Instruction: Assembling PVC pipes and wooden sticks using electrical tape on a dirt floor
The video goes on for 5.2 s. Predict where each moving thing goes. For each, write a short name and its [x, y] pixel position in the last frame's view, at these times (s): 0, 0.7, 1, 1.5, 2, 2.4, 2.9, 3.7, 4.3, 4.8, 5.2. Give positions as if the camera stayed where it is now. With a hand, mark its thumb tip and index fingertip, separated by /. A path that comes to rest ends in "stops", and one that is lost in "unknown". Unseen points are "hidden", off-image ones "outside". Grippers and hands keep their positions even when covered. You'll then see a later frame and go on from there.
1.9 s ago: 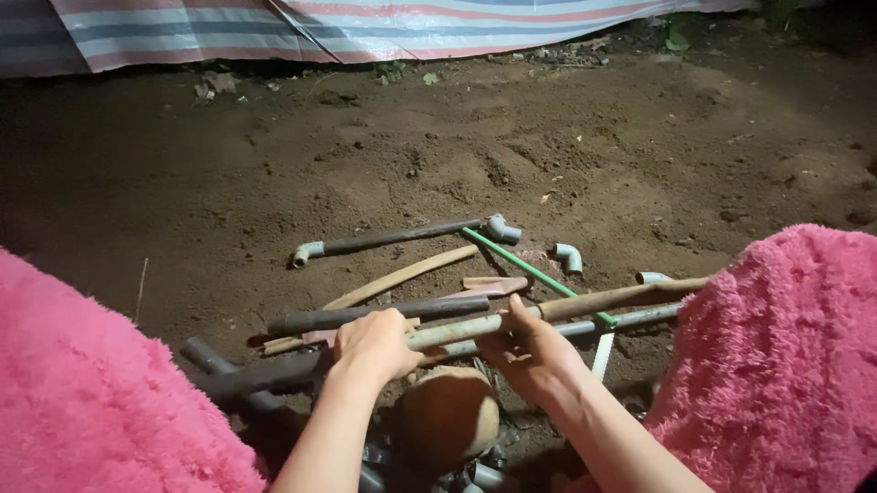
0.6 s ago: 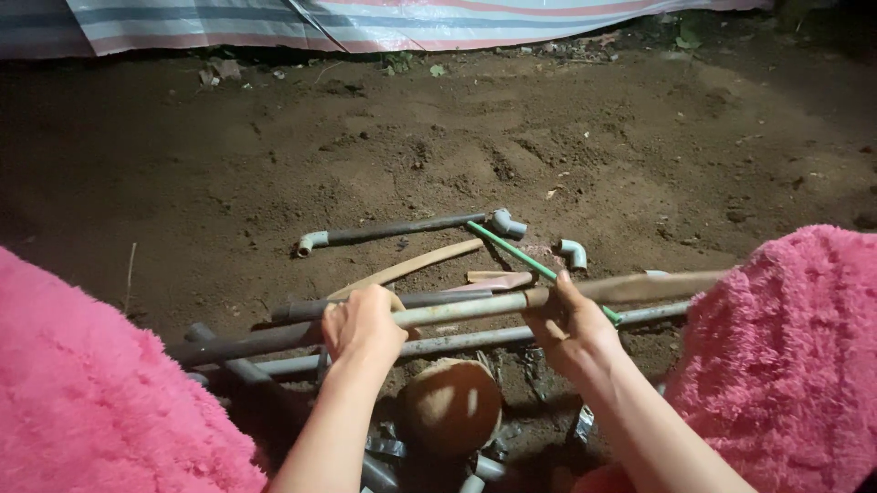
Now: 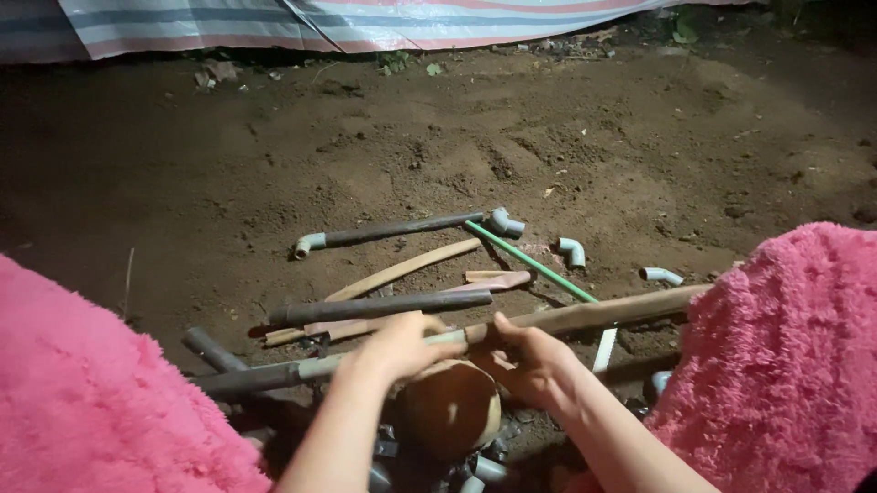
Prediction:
long wooden stick joined with grey PVC pipes: [466, 336] [449, 332] stops
roll of black electrical tape: hidden [491, 332] [470, 338] [478, 322] [474, 291] [475, 266] [498, 229] [512, 229] [519, 223] [529, 220] [523, 213]
left hand: [463, 358]/[441, 337] [447, 345]/[445, 333] [449, 342]/[451, 330] [472, 309]/[473, 305] [462, 277]/[459, 278] [457, 251]/[464, 255] [481, 186]/[489, 210] [488, 186]/[496, 221] [501, 188]/[507, 200] [508, 187]/[507, 209] [494, 199]/[496, 189]
right hand: [498, 314]/[491, 328] [469, 352]/[462, 352] [453, 353]/[452, 362] [464, 330]/[463, 336] [472, 312]/[466, 308] [473, 288]/[466, 285] [489, 250]/[481, 260] [499, 252]/[487, 270] [514, 254]/[504, 264] [528, 264]/[519, 259] [520, 239]/[516, 246]

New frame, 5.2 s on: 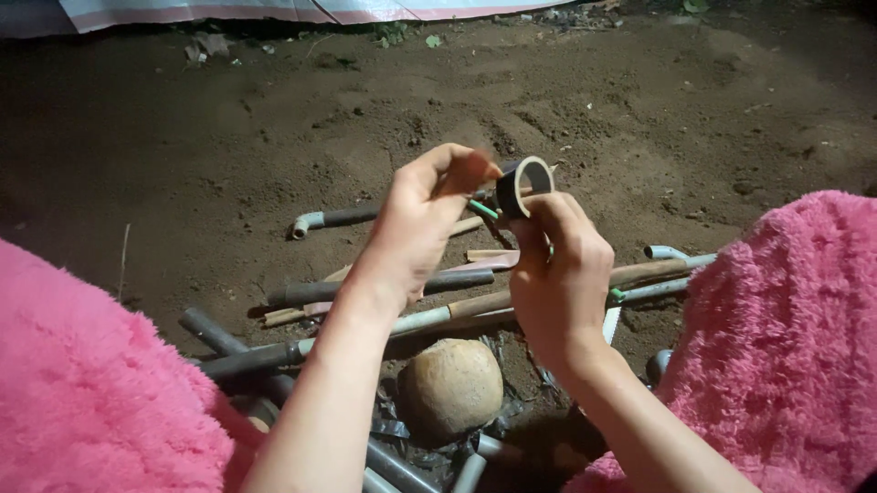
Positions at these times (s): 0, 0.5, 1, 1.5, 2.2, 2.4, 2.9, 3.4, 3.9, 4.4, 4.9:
long wooden stick joined with grey PVC pipes: [449, 312] [449, 312] [449, 312] [449, 312] [449, 312] [449, 312] [449, 312] [449, 312] [464, 307] stops
roll of black electrical tape: [525, 188] [484, 225] [463, 265] [484, 232] [535, 190] [538, 196] [454, 272] [453, 327] [457, 324] stops
left hand: [493, 173]/[496, 163] [477, 203]/[456, 195] [444, 234]/[409, 238] [457, 204]/[426, 214] [535, 195]/[500, 212] [533, 201]/[517, 217] [452, 242]/[421, 242] [447, 306]/[435, 299] [451, 303]/[441, 293] [455, 302]/[449, 296] [459, 305]/[461, 307]
right hand: [521, 215]/[516, 223] [464, 241]/[467, 257] [447, 275]/[448, 285] [480, 255]/[468, 246] [529, 198]/[517, 195] [529, 197]/[514, 194] [462, 284]/[460, 295] [453, 330]/[446, 345] [462, 328]/[455, 343] stops

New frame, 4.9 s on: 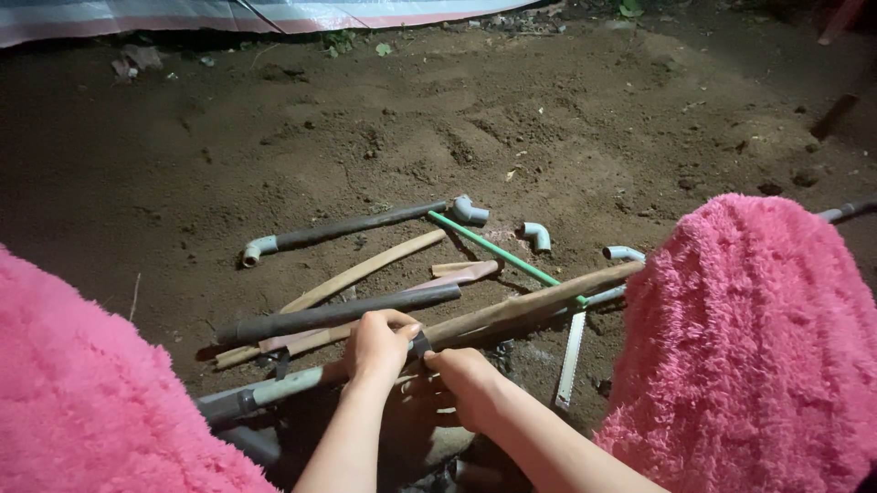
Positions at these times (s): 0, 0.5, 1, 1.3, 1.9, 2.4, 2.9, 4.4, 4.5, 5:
long wooden stick joined with grey PVC pipes: [418, 338] [418, 341] [424, 324] [418, 292] [437, 353] [434, 357] [430, 352] [432, 342] [431, 337] [429, 326]
roll of black electrical tape: [419, 349] [423, 352] [438, 355] [443, 308] [440, 353] [432, 356] [425, 356] [435, 354] [435, 352] [437, 345]
left hand: [417, 329]/[419, 330] [407, 352]/[423, 334] [405, 334]/[423, 310] [405, 304]/[418, 281] [423, 317]/[435, 338] [434, 328]/[426, 334] [430, 330]/[419, 338] [433, 324]/[429, 332] [432, 320]/[428, 332] [422, 309]/[418, 315]
right hand: [426, 358]/[411, 375] [430, 358]/[413, 368] [437, 350]/[428, 365] [445, 325]/[442, 337] [435, 352]/[426, 368] [428, 349]/[421, 372] [426, 362]/[412, 379] [430, 332]/[428, 360] [428, 341]/[427, 356] [431, 338]/[425, 353]

